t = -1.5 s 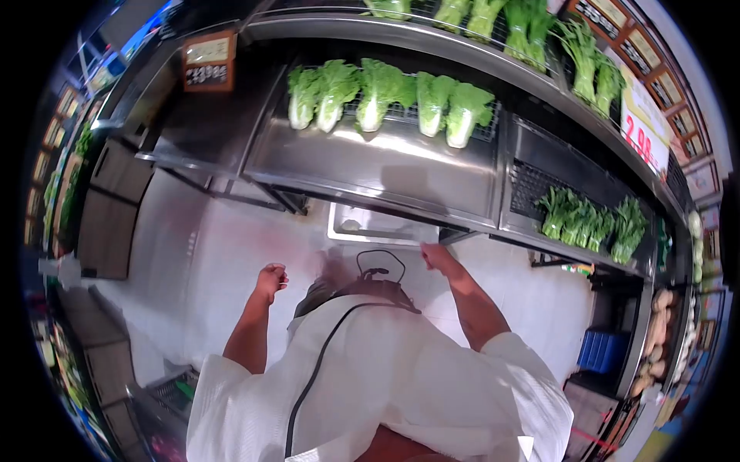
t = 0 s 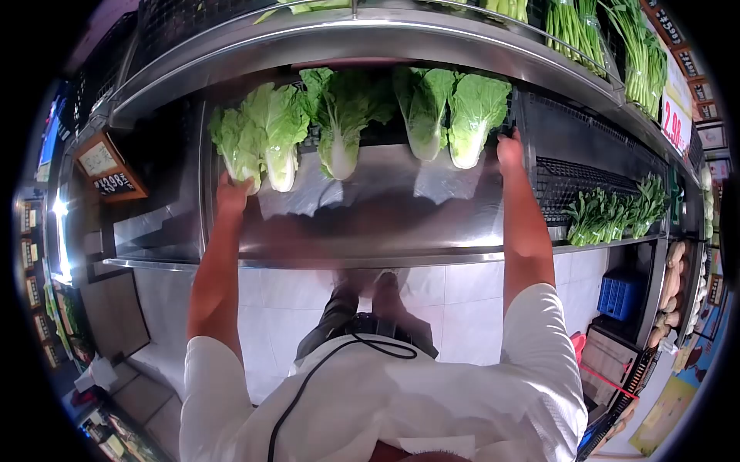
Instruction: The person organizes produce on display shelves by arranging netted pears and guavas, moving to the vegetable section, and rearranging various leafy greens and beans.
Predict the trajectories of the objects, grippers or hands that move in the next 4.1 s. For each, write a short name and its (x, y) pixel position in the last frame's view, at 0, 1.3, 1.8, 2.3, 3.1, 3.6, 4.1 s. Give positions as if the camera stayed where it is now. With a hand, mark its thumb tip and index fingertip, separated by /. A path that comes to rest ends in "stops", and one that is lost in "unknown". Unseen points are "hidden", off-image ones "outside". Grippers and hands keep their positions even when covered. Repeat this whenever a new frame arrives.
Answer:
napa cabbage: (423, 113) (399, 113) (385, 114) (373, 116) stops
napa cabbage: (474, 118) (449, 124) (431, 123) stops
left hand: (248, 179)/(232, 168) (416, 147)/(387, 131) (387, 151)/(358, 132) (285, 158)/(258, 143) (242, 163)/(214, 153) (243, 159)/(216, 147) (249, 214)/(246, 201)
right hand: (500, 133)/(511, 125) (430, 153)/(457, 138) (409, 147)/(429, 140) (316, 165)/(338, 148) (302, 173)/(334, 152) (303, 169)/(342, 147) outside

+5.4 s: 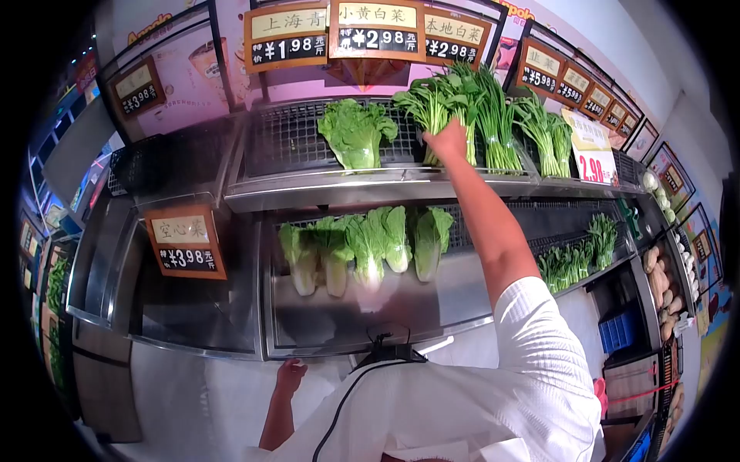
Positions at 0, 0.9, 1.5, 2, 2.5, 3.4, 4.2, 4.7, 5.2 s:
water spinach bunch: (465, 115) (466, 121) (463, 131) stops
garlic chives bunch: (498, 122) (498, 122) (500, 125) (492, 126) (502, 142) stops
left hand: (306, 367)/(299, 363) (330, 367)/(320, 362) (341, 368)/(331, 363) (348, 371)/(337, 366) (360, 355)/(357, 358) (486, 361)/(484, 361) (555, 287)/(545, 283) (559, 278)/(546, 273) (544, 282)/(533, 277)
right hand: (426, 135)/(452, 125) (460, 125)/(480, 113) (477, 129)/(489, 128) (513, 147)/(517, 144) (524, 230)/(521, 241) (538, 365)/(533, 371) (575, 294)/(576, 291) (565, 277)/(569, 272) (554, 279)/(557, 272)

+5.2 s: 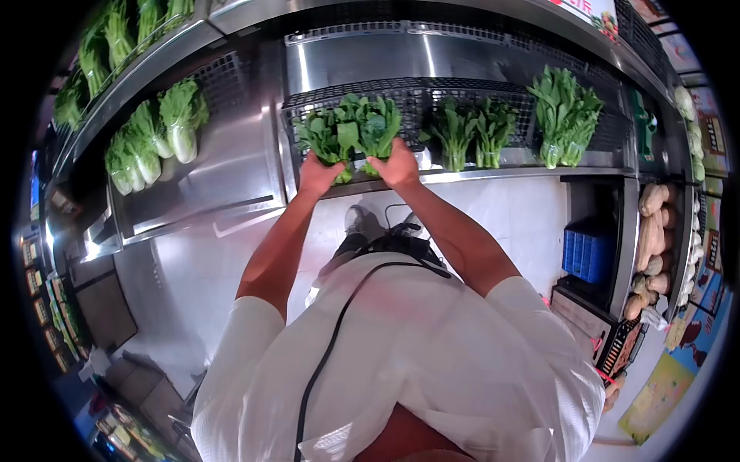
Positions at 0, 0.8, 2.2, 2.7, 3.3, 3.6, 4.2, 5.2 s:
small choy sum bunch: (454, 135) (454, 129) (402, 135) (402, 135) (402, 135) (402, 135) (402, 135) hidden
small choy sum bunch: (493, 133) (490, 129) (444, 132) (444, 132) (444, 132) (444, 132) (444, 132) hidden
large leafy greens bunch: (553, 115) (553, 115) (553, 115) (559, 114) (549, 117) (514, 108) (507, 104) (495, 114)
large leafy greens bunch: (580, 124) (580, 124) (580, 124) (582, 125) (566, 122) (540, 119) stops
left hand: (343, 164)/(328, 152) (465, 157)/(444, 147) (514, 168)/(509, 152) (566, 144)/(548, 129) (551, 152)/(539, 133) (515, 143)/(496, 124) (507, 142)/(475, 123) (493, 155)/(469, 144)
right hand: (370, 161)/(390, 147) (481, 152)/(502, 136) (573, 163)/(575, 163) (578, 144)/(591, 138) (565, 152)/(568, 139) (545, 145)/(541, 133) (546, 142)/(546, 132) (589, 206)/(581, 213)

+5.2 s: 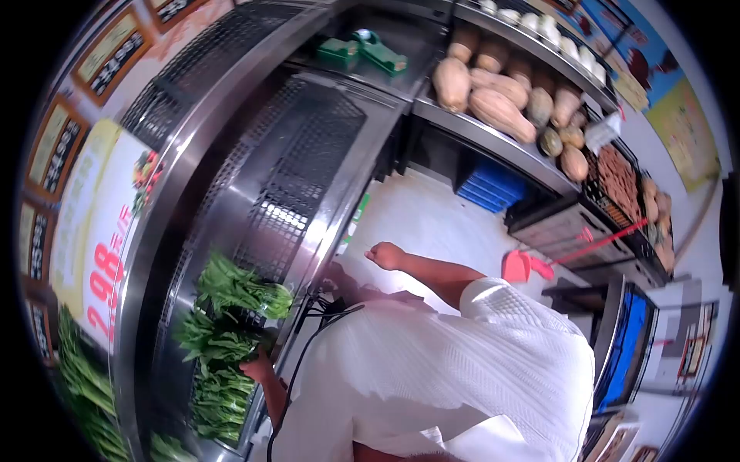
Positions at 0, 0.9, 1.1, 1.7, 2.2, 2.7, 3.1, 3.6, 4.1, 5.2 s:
left hand: (261, 345)/(242, 362) (290, 360)/(272, 353) (311, 362)/(294, 352) (395, 344)/(390, 329) (523, 342)/(524, 336) unknown
right hand: (365, 254)/(375, 259) (439, 370)/(444, 371) (448, 368)/(451, 370) (496, 426)/(493, 425) (392, 456)/(387, 457) outside outside outside outside outside

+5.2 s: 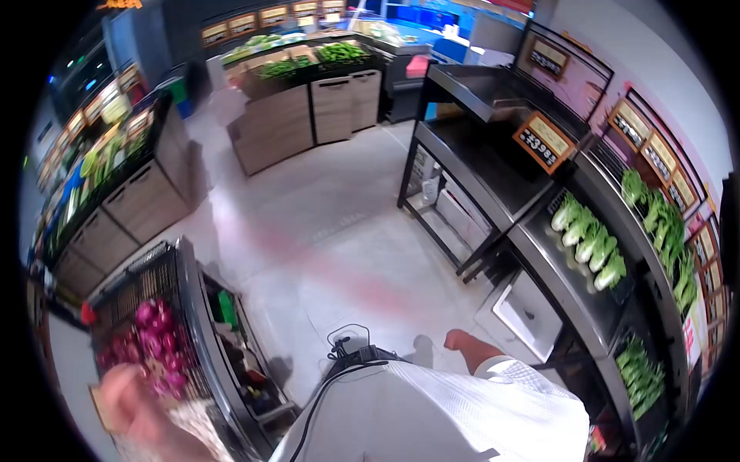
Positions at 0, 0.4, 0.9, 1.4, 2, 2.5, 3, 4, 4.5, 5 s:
left hand: (135, 376)/(131, 373) (247, 272)/(251, 282) (237, 268)/(236, 273) (208, 218)/(206, 221) (170, 181)/(168, 186) (148, 191)/(148, 196) (120, 210)/(120, 213) (102, 162)/(102, 164) (104, 164)/(104, 166) (108, 160)/(104, 162)
right hand: (443, 348)/(448, 347) (393, 310)/(397, 309) (374, 243)/(378, 246) (294, 179)/(303, 182) (252, 170)/(255, 170) (200, 150)/(203, 150) (150, 163)/(153, 163) (121, 157)/(121, 158) stops

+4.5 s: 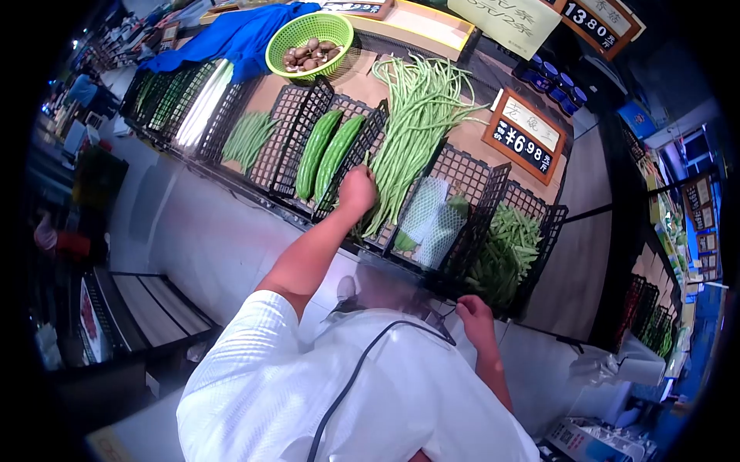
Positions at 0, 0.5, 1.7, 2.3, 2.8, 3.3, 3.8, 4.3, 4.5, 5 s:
left hand: (373, 176)/(368, 177) (398, 183)/(375, 152) (399, 233)/(396, 219) (348, 277)/(346, 270) (325, 262)/(322, 257) (380, 199)/(367, 166) (314, 192)/(291, 172) (324, 307)/(318, 316) (323, 328)/(320, 334) (275, 330)/(272, 336)
right hand: (459, 306)/(459, 302) (454, 302)/(455, 298) (499, 270)/(505, 268) (523, 221)/(527, 220) (523, 233)/(528, 233) (440, 265)/(451, 244) (428, 262)/(440, 236) (416, 319)/(434, 326) (402, 330)/(418, 331) (345, 320)/(360, 324)

